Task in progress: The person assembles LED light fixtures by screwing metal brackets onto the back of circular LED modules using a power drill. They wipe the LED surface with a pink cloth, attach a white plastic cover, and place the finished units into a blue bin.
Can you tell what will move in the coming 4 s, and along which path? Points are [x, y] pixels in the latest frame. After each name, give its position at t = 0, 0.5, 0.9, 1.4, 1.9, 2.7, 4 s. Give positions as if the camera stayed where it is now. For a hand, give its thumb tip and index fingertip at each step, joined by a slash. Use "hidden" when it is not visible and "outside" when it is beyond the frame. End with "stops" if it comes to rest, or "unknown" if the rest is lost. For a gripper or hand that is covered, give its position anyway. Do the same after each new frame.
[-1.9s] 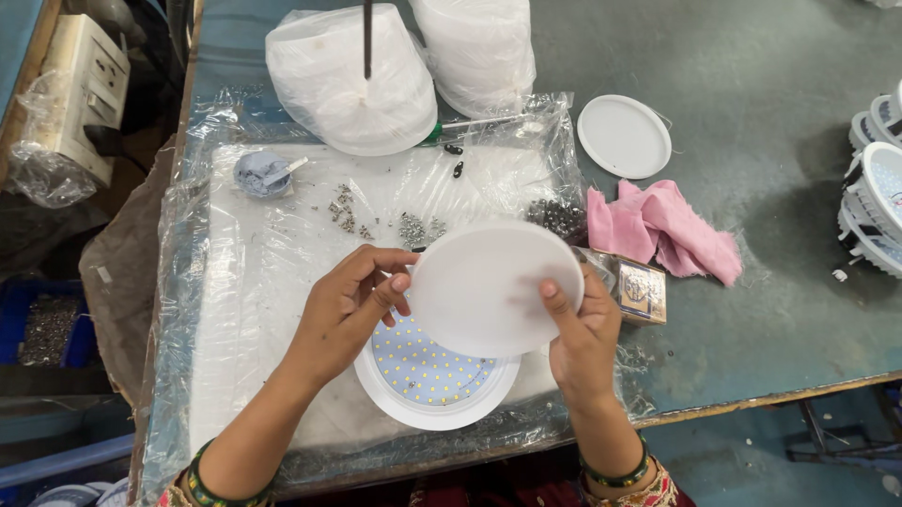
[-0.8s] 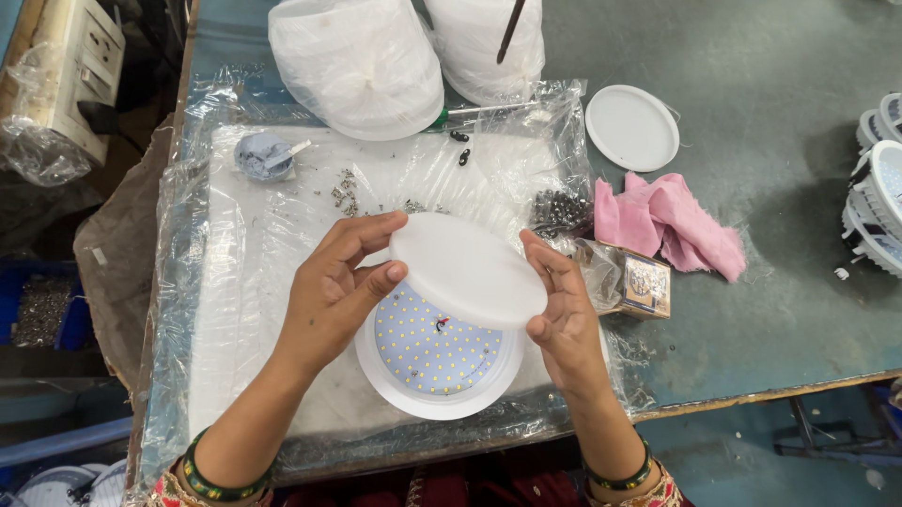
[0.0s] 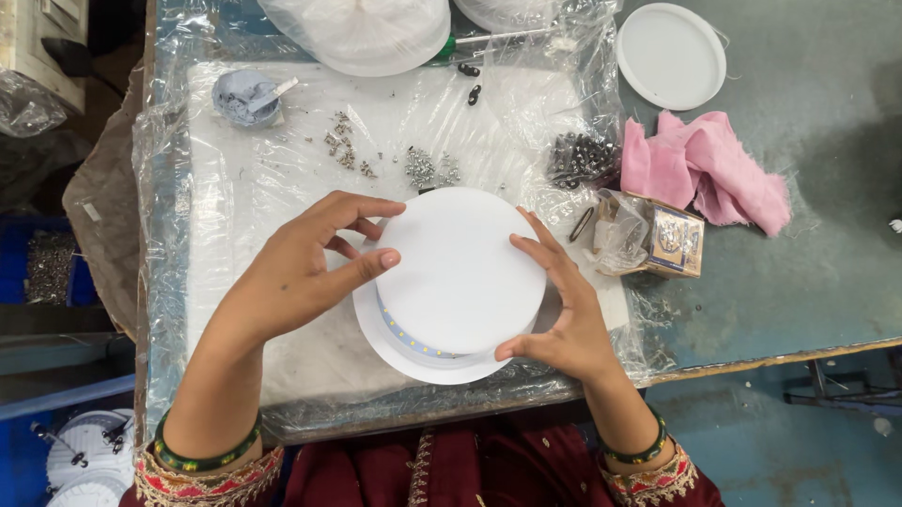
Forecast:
white round diffuser cover: [459, 270] [453, 282] [452, 284] [448, 282] [448, 280] [442, 295] [438, 286]
pink cloth: [702, 169] [702, 169] [702, 169] [702, 169] [702, 169] [702, 169] [707, 137]
left hand: [397, 259]/[398, 213] [399, 258]/[397, 222] [397, 246]/[394, 220] [399, 249]/[393, 219] [418, 264]/[395, 215] [377, 274]/[350, 163] [389, 245]/[397, 193]
right hand: [494, 362]/[513, 242] [495, 375]/[509, 253] [512, 361]/[516, 246] [499, 366]/[507, 254] [494, 361]/[505, 255] [367, 362]/[363, 255] [753, 134]/[749, 159]

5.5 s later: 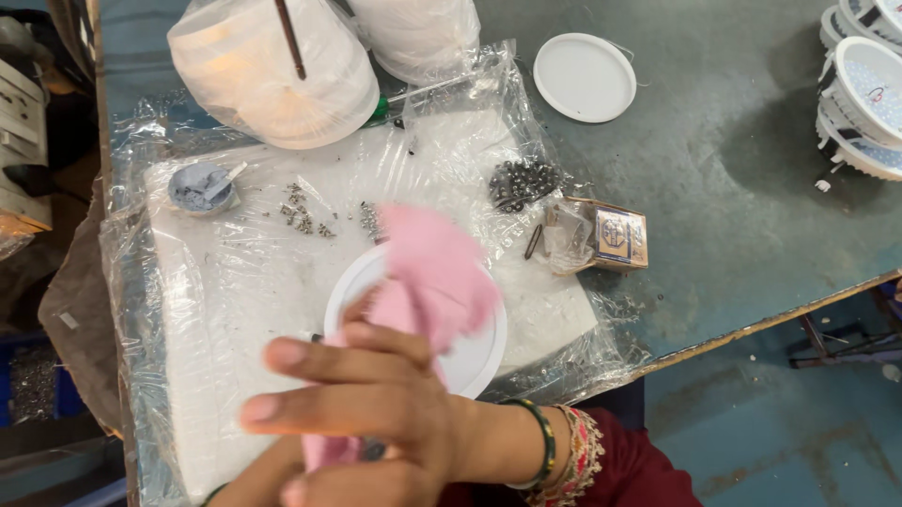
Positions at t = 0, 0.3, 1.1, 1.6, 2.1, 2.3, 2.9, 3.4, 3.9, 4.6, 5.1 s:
white round diffuser cover: [417, 324] [417, 324] [417, 324] [417, 324] [417, 324] [432, 343] [457, 349] [485, 355] hidden hidden hidden
round LED housing with black clips: [417, 324] [417, 324] [417, 324] [417, 324] [417, 324] [434, 345] [492, 406] [479, 345] [539, 382] [482, 399] [503, 424]
pink cloth: [420, 289] [429, 438] [363, 299] [373, 158] [345, 180] stops
left hand: [353, 370]/[340, 312] [377, 390]/[365, 343] [348, 324]/[332, 259] [323, 172]/[330, 144] [357, 273]/[331, 256] [397, 310]/[373, 290] [455, 466]/[467, 466] [484, 379]/[461, 292] [550, 419]/[561, 305] [518, 463]/[538, 355] [545, 466]/[550, 374]
right hand: [250, 503]/[271, 476] outside/[356, 476] [505, 476]/[490, 461] [546, 394]/[537, 370] [540, 363]/[537, 333] [505, 370]/[509, 332] [543, 375]/[569, 361] [515, 353]/[534, 308] [559, 444]/[590, 352] [535, 484]/[544, 393] [563, 419]/[553, 396]

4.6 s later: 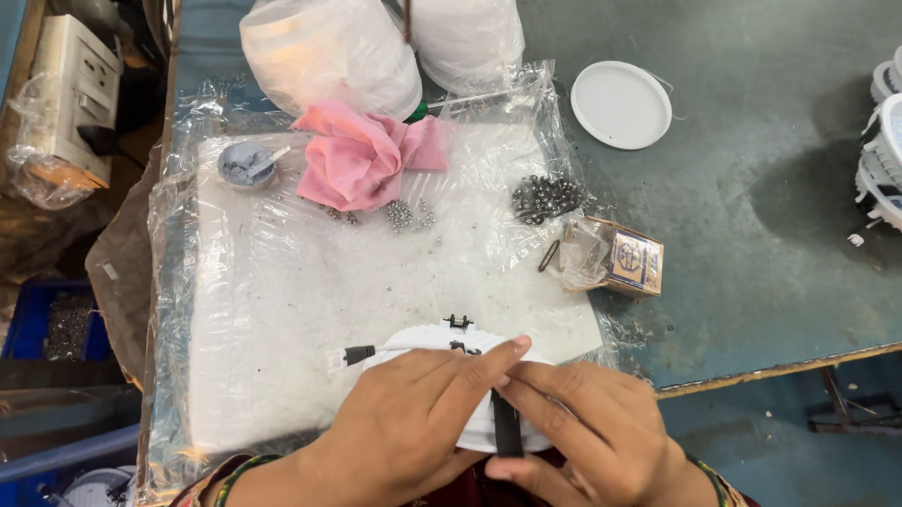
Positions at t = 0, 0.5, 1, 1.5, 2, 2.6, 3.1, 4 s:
round LED housing with black clips: [454, 377] [472, 409] [479, 413] [483, 406] [486, 410] [490, 409] [488, 409] [473, 431]
left hand: [482, 447]/[512, 340] [506, 452]/[520, 359] [507, 444]/[518, 369] [505, 439]/[522, 385] [499, 440]/[516, 389] [520, 451]/[522, 387] [517, 455]/[522, 383] [466, 454]/[501, 377]
right hand: [490, 465]/[513, 378] [527, 405]/[523, 385] [541, 415]/[524, 383] [547, 417]/[527, 379] [544, 432]/[523, 387] [542, 434]/[524, 386] [537, 432]/[528, 387] [524, 386]/[535, 384]

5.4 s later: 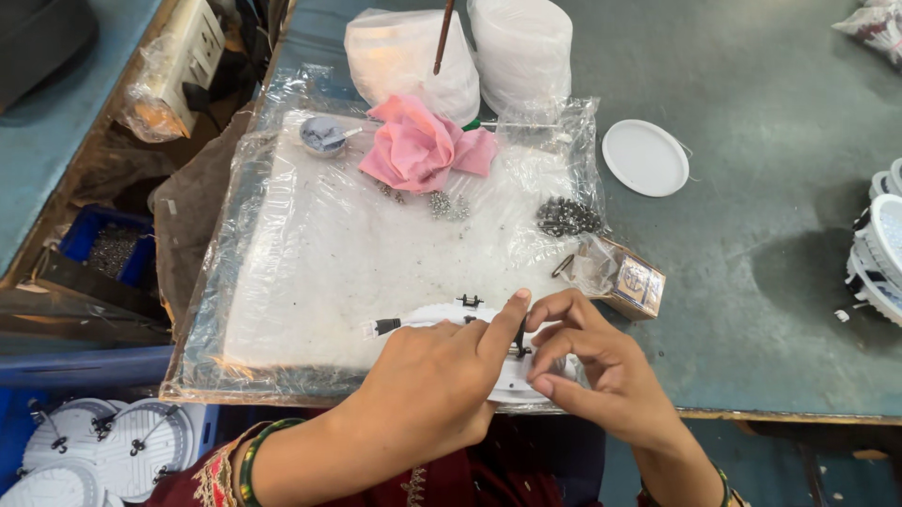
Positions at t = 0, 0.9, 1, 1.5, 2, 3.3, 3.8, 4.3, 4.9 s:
green electric screwdriver: [444, 34] [444, 34] [444, 34] [444, 34] [444, 34] [843, 382] [833, 376] [787, 409] [734, 386]
left hand: [473, 391]/[512, 294] [475, 377]/[505, 282] [472, 375]/[505, 281] [468, 367]/[495, 271] [475, 381]/[500, 273] [479, 372]/[507, 269] [478, 366]/[510, 269] [479, 369]/[509, 267] [466, 358]/[511, 267]
right hand: [536, 389]/[535, 379] [517, 385]/[522, 348] [509, 377]/[527, 329] [534, 342]/[527, 306] [496, 4]/outside outside/[836, 346] [877, 396]/[803, 336] [811, 400]/[783, 344] [812, 370]/[793, 320]

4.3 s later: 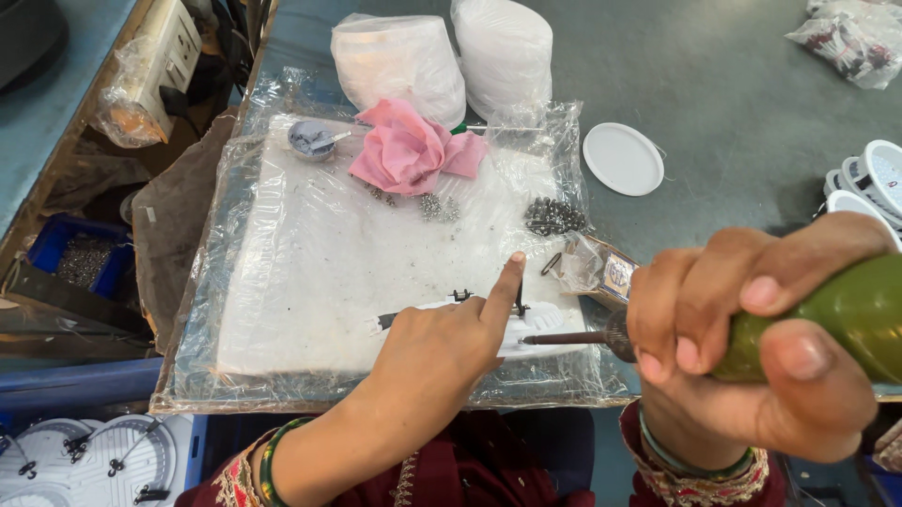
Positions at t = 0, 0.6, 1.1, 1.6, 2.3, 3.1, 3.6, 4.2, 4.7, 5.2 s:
round LED housing with black clips: [486, 328] [484, 327] [482, 325] [461, 311] [423, 299] [468, 284] [488, 305] [463, 334] [449, 355] [454, 341]
green electric screwdriver: [789, 327] [748, 309] [789, 275] [847, 232] [637, 73] [573, 48] [533, 32] stops
left hand: [484, 355]/[511, 255] [471, 346]/[512, 255] [484, 348]/[505, 249] [496, 340]/[502, 238] [397, 297]/[371, 249] [468, 307]/[466, 243] [479, 338]/[484, 258] [477, 379]/[499, 293] [441, 411]/[446, 302] [454, 402]/[457, 293]
right hand: [798, 337]/[772, 293] [797, 311]/[779, 272] [740, 280]/[734, 247] [698, 230]/[693, 228] [603, 165]/[622, 123] [469, 305]/[480, 267] [475, 334]/[505, 286] [508, 312]/[508, 308] [545, 254]/[537, 249] [466, 248]/[464, 244]

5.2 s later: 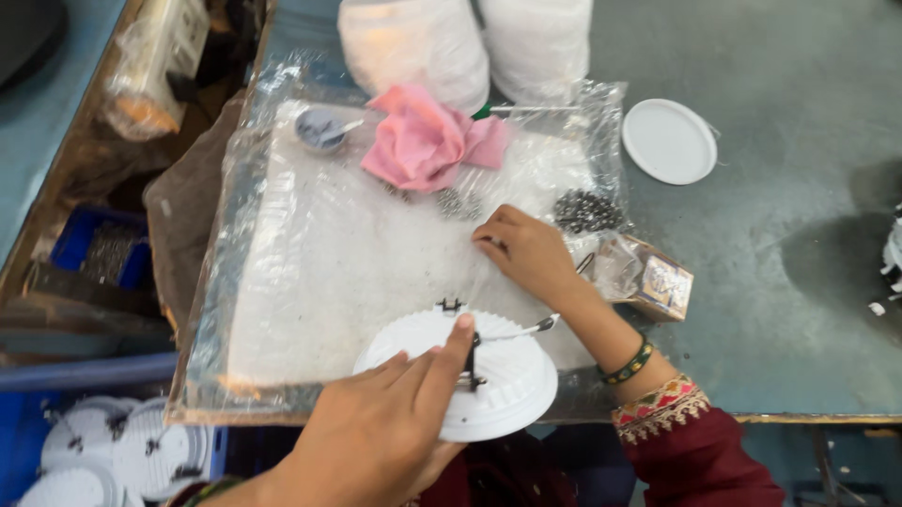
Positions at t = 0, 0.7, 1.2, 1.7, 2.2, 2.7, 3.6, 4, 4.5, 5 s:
round LED housing with black clips: [457, 375] [441, 374] [440, 375] [438, 371] [438, 367] [441, 363] [460, 372] [465, 369] [463, 367] [457, 373]
left hand: [458, 440]/[460, 322] [462, 405]/[486, 320] [481, 407]/[489, 319] [463, 426]/[490, 317] [468, 415]/[494, 314] [470, 406]/[492, 301] [465, 419]/[483, 297] [468, 418]/[488, 292] [472, 413]/[478, 294] [483, 411]/[495, 298]
right hand: [480, 245]/[479, 240] [507, 430]/[507, 418] [505, 426]/[507, 410] [507, 420]/[509, 405] [508, 418]/[510, 400] [502, 399]/[530, 375] [534, 255]/[536, 246] outside [820, 123]/[817, 79] unknown

